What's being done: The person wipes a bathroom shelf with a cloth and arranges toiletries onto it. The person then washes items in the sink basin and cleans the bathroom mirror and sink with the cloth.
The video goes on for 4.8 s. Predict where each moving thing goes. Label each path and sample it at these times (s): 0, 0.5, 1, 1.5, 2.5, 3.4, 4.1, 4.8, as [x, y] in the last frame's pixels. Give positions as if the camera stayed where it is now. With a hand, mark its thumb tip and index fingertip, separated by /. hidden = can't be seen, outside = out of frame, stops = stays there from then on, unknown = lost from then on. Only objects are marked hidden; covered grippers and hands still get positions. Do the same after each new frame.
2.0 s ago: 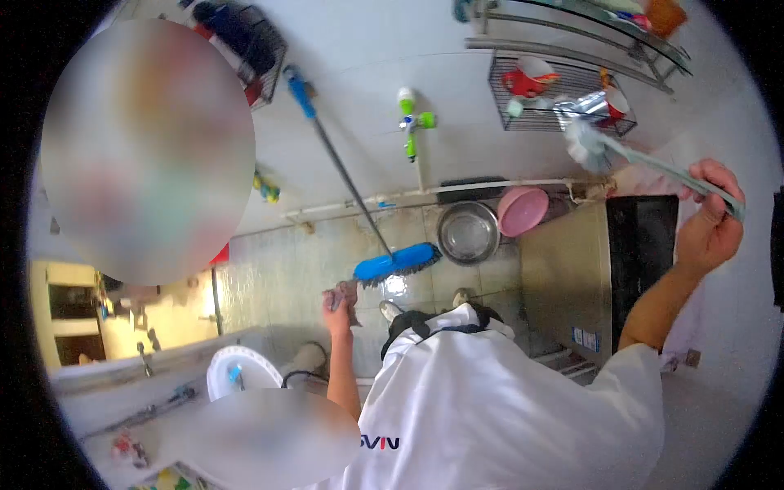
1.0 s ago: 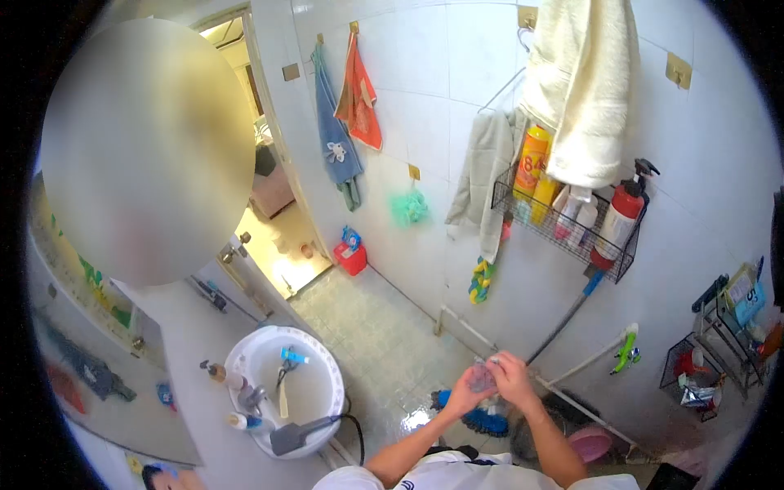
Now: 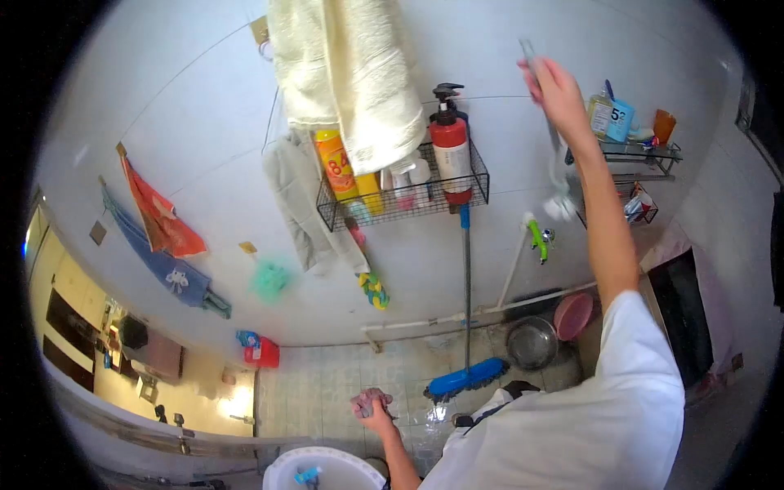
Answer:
pale green toilet brush: [552, 141] [480, 71] [483, 97] stops
pinkish purple cloth: [370, 402] [388, 404] [414, 401] [522, 344] [695, 325] stops
left hand: [378, 394]/[367, 400] [397, 395]/[388, 403] [425, 390]/[415, 397] [537, 343]/[529, 325] [533, 342]/[535, 348] [578, 281]/[598, 274] [525, 344]/[527, 339] [416, 408]/[424, 396]
right hand: [529, 63]/[514, 69] [445, 1]/[443, 17] [518, 67]/[521, 71] [548, 317]/[535, 326] [688, 302]/[690, 304] [635, 277]/[615, 276] [592, 306]/[564, 300] [551, 339]/[544, 330]

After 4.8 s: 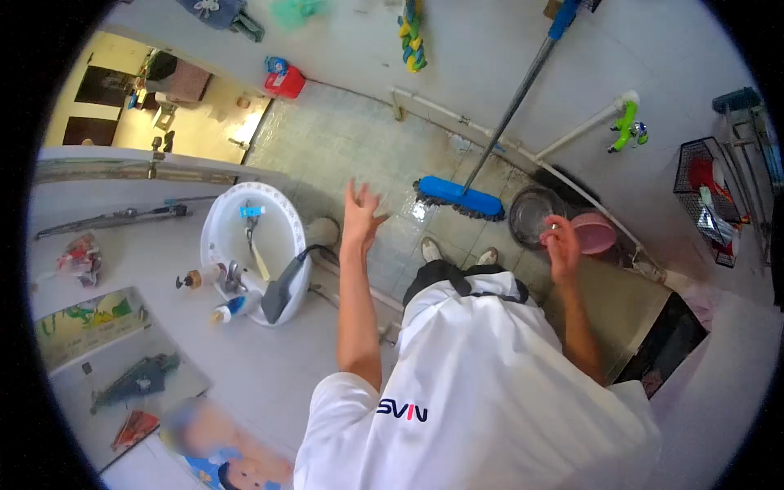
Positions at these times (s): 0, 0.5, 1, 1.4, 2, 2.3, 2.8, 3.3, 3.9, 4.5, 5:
pinkish purple cloth: [642, 388] [642, 388] [642, 388] [642, 388] [642, 388] [642, 388] [646, 384] [676, 319] [665, 341] [566, 320] [550, 242]
left hand: [350, 188]/[373, 180] [331, 191]/[413, 166] [327, 208]/[389, 186] [360, 206]/[368, 203] [378, 235]/[378, 237] [405, 216]/[403, 218] [406, 206]/[403, 205] [441, 230]/[436, 226] [494, 242]/[488, 237] [434, 274]/[430, 273] [387, 252]/[388, 251]
right hand: [551, 235]/[552, 218] [489, 215]/[496, 210] [398, 196]/[394, 158] [469, 218]/[469, 203] [523, 333]/[527, 335] [529, 318]/[535, 317] [639, 391]/[647, 402] [682, 330]/[687, 327] [665, 346]/[675, 343] [581, 320]/[579, 323] [547, 238]/[548, 242]

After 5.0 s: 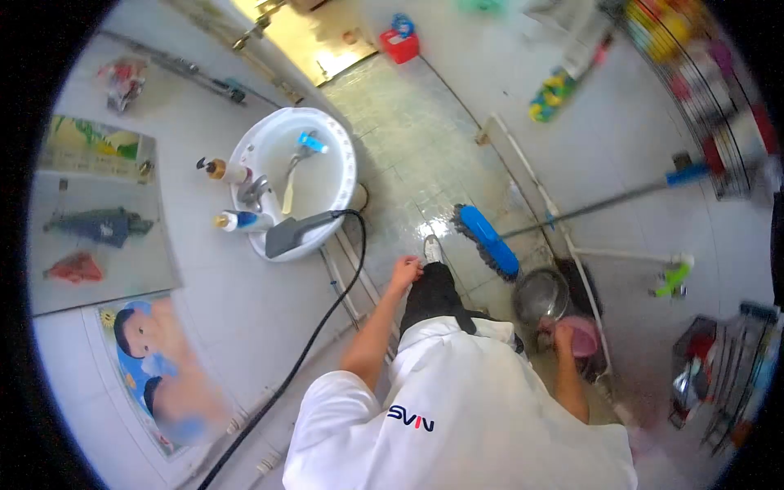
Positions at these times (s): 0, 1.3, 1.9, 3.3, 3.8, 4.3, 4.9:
pinkish purple cloth: [548, 327] [314, 186] [306, 177] [295, 179] [296, 170] [294, 170] [316, 194]
blue and white tube: [312, 143] [299, 138] hidden outside hidden outside hidden
left hand: [419, 258]/[418, 258] [308, 193]/[308, 207] [305, 172]/[301, 178] [313, 157]/[315, 159] [319, 151]/[320, 153] [321, 148]/[322, 151] [327, 176]/[325, 180]
right hand: [550, 324]/[548, 328] [308, 149]/[300, 145] [297, 144]/[307, 143] unknown

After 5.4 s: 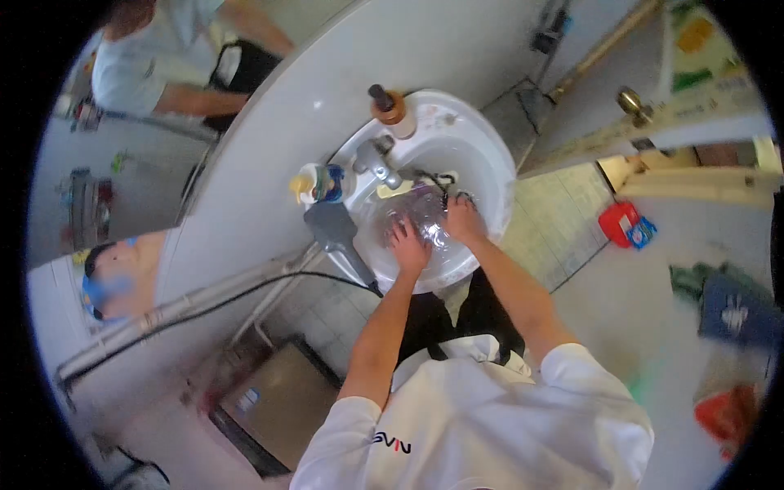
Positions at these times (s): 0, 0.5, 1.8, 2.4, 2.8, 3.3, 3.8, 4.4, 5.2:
pinkish purple cloth: [414, 218] [413, 218] [421, 237] [432, 242] [449, 235] [421, 232] [419, 231] [407, 229] [440, 182]
left hand: [425, 239]/[402, 214] [408, 235]/[407, 226] [406, 222]/[413, 230] [415, 233]/[431, 233] [432, 227]/[450, 222] [401, 233]/[414, 221] [398, 222]/[403, 225] [398, 223]/[410, 221] [407, 204]/[415, 199]
right hand: [450, 212]/[457, 193] [411, 223]/[414, 208] [449, 167]/[449, 167] [634, 222]/[634, 222] [662, 151]/[658, 149] [551, 217]/[546, 208] [417, 211]/[419, 215] [405, 215]/[410, 221] [428, 181]/[432, 176]

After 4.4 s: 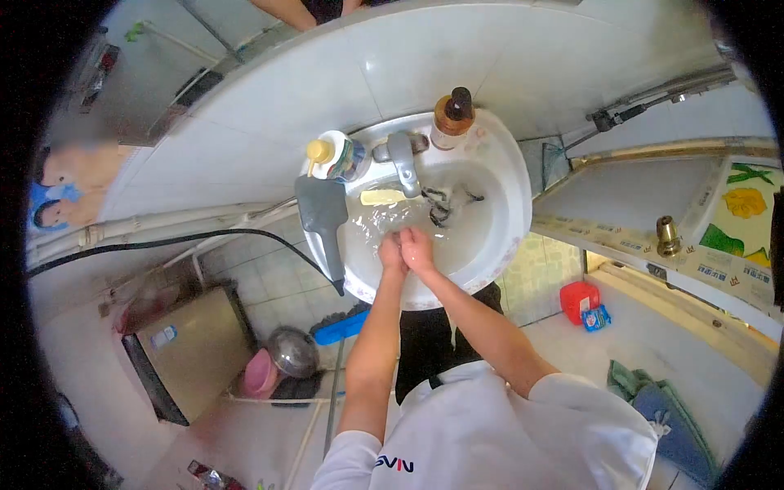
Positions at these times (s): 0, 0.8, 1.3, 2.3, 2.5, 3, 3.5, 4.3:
pinkish purple cloth: [399, 240] [457, 212] [507, 188] [445, 253] [444, 242] [438, 233] [420, 257] [426, 242]
left hand: [393, 230]/[406, 232] [421, 223]/[428, 219] [368, 292]/[369, 290] [365, 300]/[370, 299] [391, 317]/[395, 316] [421, 288]/[425, 282] [398, 244]/[411, 239] [423, 234]/[435, 229]
right hand: [405, 226]/[404, 232] [451, 208]/[454, 203] [505, 211]/[503, 190] [430, 266]/[430, 252] [430, 258]/[429, 244] [426, 219]/[419, 233] [424, 253]/[432, 241] [428, 240]/[430, 242]

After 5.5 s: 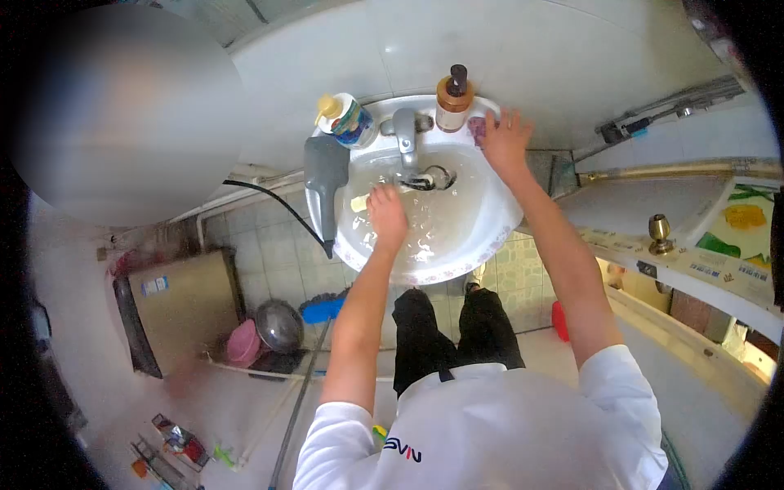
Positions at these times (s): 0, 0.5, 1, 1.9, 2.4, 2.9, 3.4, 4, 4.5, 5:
cream brush with black cord: [377, 196] [388, 216] [407, 203] [360, 96] [504, 206] [581, 377] [557, 438] [495, 460] [499, 454] hidden
left hand: [400, 202]/[392, 188] [387, 224]/[389, 217] [382, 228]/[389, 213] [345, 192]/[345, 180] [503, 248]/[488, 252] [567, 352]/[563, 348] [545, 367]/[554, 358] [505, 371]/[512, 363] [490, 364]/[497, 356] [460, 298]/[464, 290]
right hand: [485, 126]/[494, 115] [421, 236]/[427, 212] [450, 230]/[456, 223] [446, 233]/[449, 232] [590, 339]/[579, 338] [568, 473]/[571, 467] [558, 477]/[560, 470] outside outside [523, 416]/[530, 413]

